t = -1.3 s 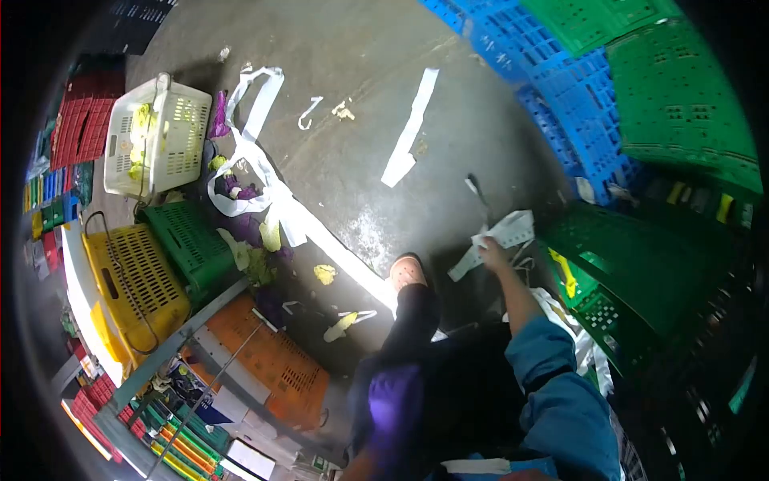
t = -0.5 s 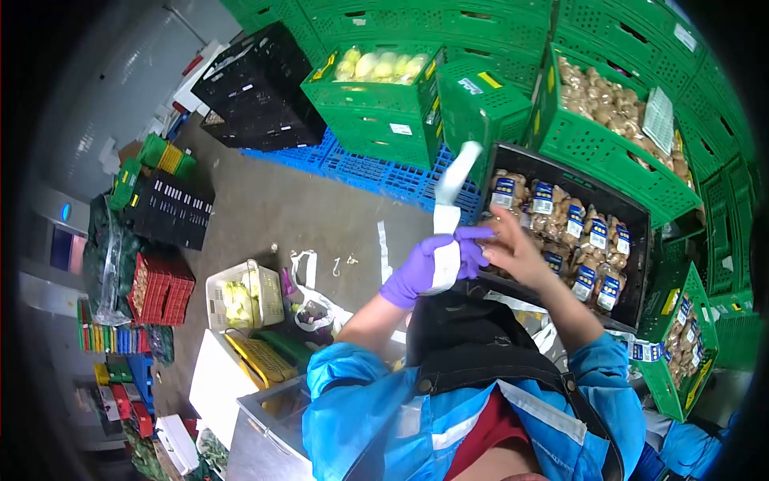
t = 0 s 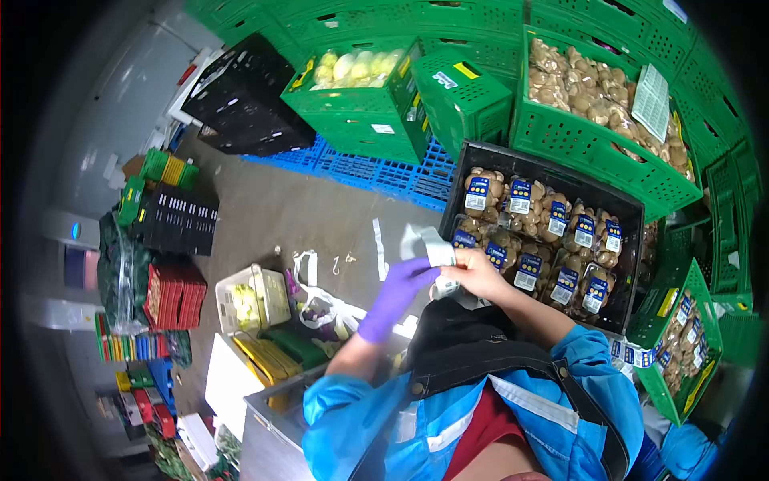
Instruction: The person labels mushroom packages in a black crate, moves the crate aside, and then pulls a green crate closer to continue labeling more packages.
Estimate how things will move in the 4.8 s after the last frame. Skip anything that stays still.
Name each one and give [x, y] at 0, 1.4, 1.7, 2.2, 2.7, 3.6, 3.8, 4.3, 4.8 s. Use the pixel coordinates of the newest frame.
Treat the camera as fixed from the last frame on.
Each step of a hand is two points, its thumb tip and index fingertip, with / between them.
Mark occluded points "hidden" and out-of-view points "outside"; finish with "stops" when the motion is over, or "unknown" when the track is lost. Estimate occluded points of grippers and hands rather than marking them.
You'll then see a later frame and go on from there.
long white label strip: [435, 253] [459, 226] [448, 246] [469, 253] [504, 230] [540, 216] [546, 222] [486, 207] [485, 203]
left hand: [436, 272]/[438, 264] [465, 223]/[460, 228] [457, 243]/[451, 246] [485, 255]/[482, 253] [521, 224]/[510, 229] [553, 204]/[547, 211] [562, 217]/[554, 218] [557, 232]/[560, 227] [550, 228]/[558, 219]
right hand: [441, 270]/[435, 265] [483, 203]/[479, 214] [492, 253]/[494, 260] [512, 267]/[520, 278] [542, 216]/[539, 221] [553, 211]/[549, 217] [587, 221]/[583, 225] [600, 227]/[597, 231] [565, 221]/[567, 228]

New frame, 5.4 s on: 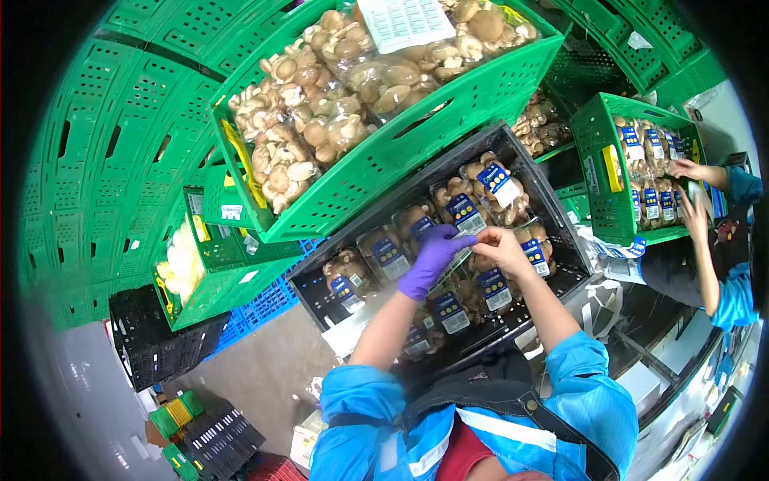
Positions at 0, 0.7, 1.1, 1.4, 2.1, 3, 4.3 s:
long white label strip: [452, 263] [377, 290] [374, 288] [464, 259] [403, 251] [396, 267] [288, 417]
left hand: [473, 239]/[464, 242] [469, 239]/[468, 218] [470, 227]/[465, 213] [487, 208]/[474, 219] [492, 212]/[501, 181] [492, 218]/[494, 195] [336, 431]/[327, 418]
right hand: [473, 247]/[475, 245] [478, 201]/[482, 202] [483, 207]/[491, 205] [480, 221]/[478, 218] [516, 182]/[520, 182] [517, 181]/[520, 180] [462, 292]/[473, 301]

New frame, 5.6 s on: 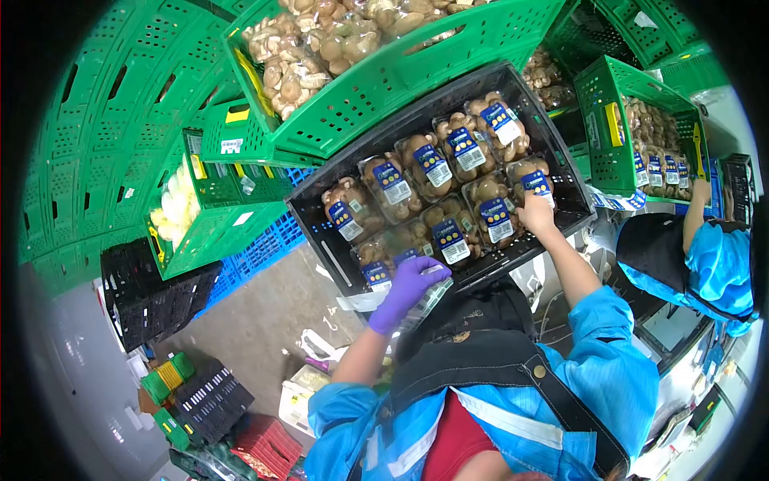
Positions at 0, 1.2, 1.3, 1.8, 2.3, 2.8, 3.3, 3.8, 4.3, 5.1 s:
long white label strip: [428, 301] [336, 308] [329, 313] [385, 325] [399, 309] [364, 292] [377, 287] stops
left hand: [447, 274]/[446, 272] [308, 308]/[308, 311] [305, 311]/[307, 315] [359, 325]/[359, 328] [367, 313]/[366, 315] [384, 305]/[382, 294] [384, 288]/[381, 269] [389, 288]/[381, 266] [385, 286]/[379, 267] [384, 284]/[379, 267]
right hand: [515, 208]/[523, 204] [543, 179]/[549, 173] [542, 172]/[550, 169] [406, 287]/[396, 280] [370, 330]/[375, 325] [378, 268]/[384, 273] [384, 277]/[394, 278] [387, 270]/[395, 273] stops

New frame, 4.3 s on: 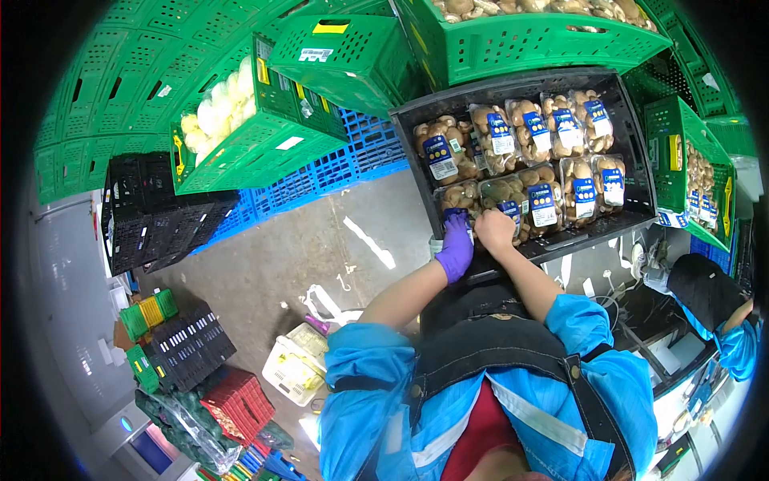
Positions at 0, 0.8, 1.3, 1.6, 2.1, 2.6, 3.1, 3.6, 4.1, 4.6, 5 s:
long white label strip: [436, 247] [437, 247] [436, 247] [437, 248] [462, 246] [347, 189] outside outside outside stops
sheet of green stickers: outside outside outside outside outside outside outside outside hidden [570, 184] [416, 337]
left hand: [463, 237]/[460, 216] [464, 234]/[462, 215] [464, 235]/[462, 217] [465, 239]/[463, 221] [490, 238]/[493, 229] [331, 164]/[331, 156] outside outside unknown
right hand: [479, 214]/[486, 222] [481, 215]/[485, 222] [478, 221]/[485, 226] [481, 232]/[484, 225] [492, 245]/[493, 232] [483, 261]/[466, 221] [604, 140]/[594, 125] outside unknown

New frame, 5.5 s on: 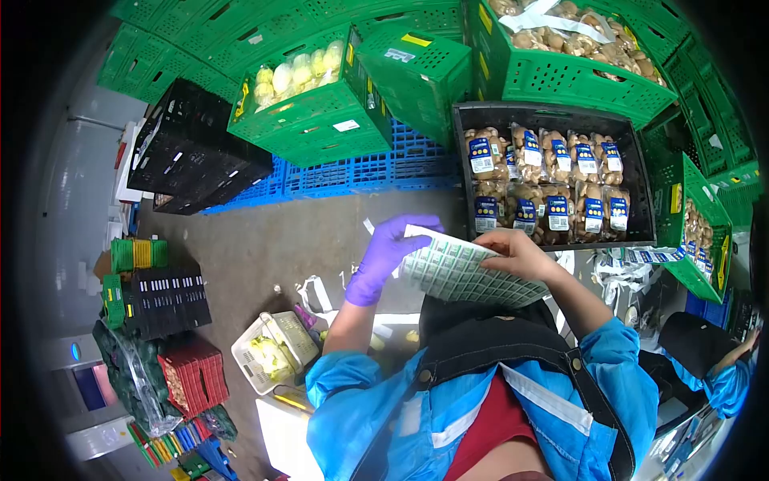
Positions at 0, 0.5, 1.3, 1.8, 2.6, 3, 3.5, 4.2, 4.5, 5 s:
sheet of green stickers: [469, 271] [492, 180] [489, 274] [512, 228] [505, 225] [483, 214] [503, 239] [504, 258] [496, 264] [476, 258]
left hand: [431, 242]/[433, 214] [453, 258]/[444, 241] [484, 271]/[492, 257] [457, 254]/[469, 246] [448, 243]/[433, 222] [424, 235]/[398, 196] [484, 251]/[494, 211] [482, 245]/[482, 235] [476, 243]/[472, 238] [473, 230]/[469, 222]
right hand: [483, 268]/[473, 250] [480, 236]/[478, 209] [538, 252]/[523, 238] [550, 226]/[553, 186] [558, 236]/[560, 217] [553, 235]/[555, 219] [549, 241]/[553, 238] [550, 243]/[554, 232] [547, 243]/[552, 242] [533, 217]/[525, 208]

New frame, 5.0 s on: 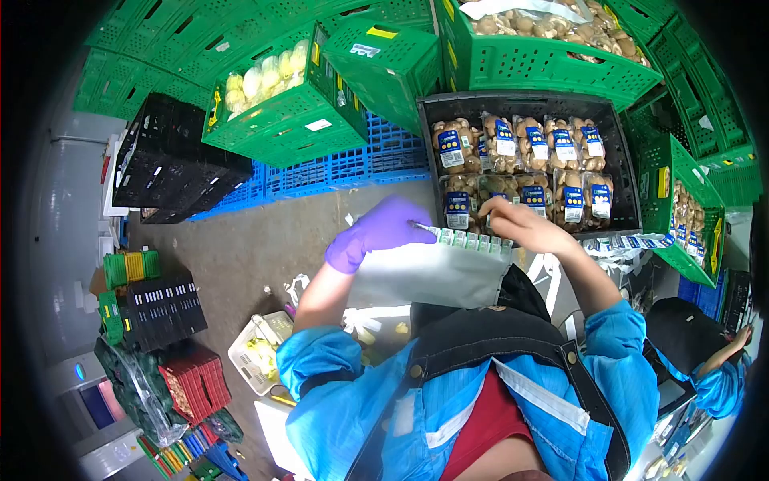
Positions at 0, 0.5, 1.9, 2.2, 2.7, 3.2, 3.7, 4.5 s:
sheet of green stickers: [435, 267] [454, 239] [374, 214] [381, 215] [389, 211] [397, 214] [411, 214] [420, 223]
left hand: [430, 238]/[427, 230] [448, 210]/[445, 203] [361, 195]/[360, 198] [368, 195]/[368, 197] [378, 191]/[376, 193] [384, 194]/[381, 194] [396, 193]/[394, 193] [402, 201]/[398, 200]
right hand: [493, 223]/[486, 211] [484, 211]/[486, 206] [443, 131]/[431, 119] [442, 129]/[435, 113] [438, 113]/[446, 114] [505, 117]/[505, 120] [533, 119]/[533, 120] [553, 124]/[557, 118]

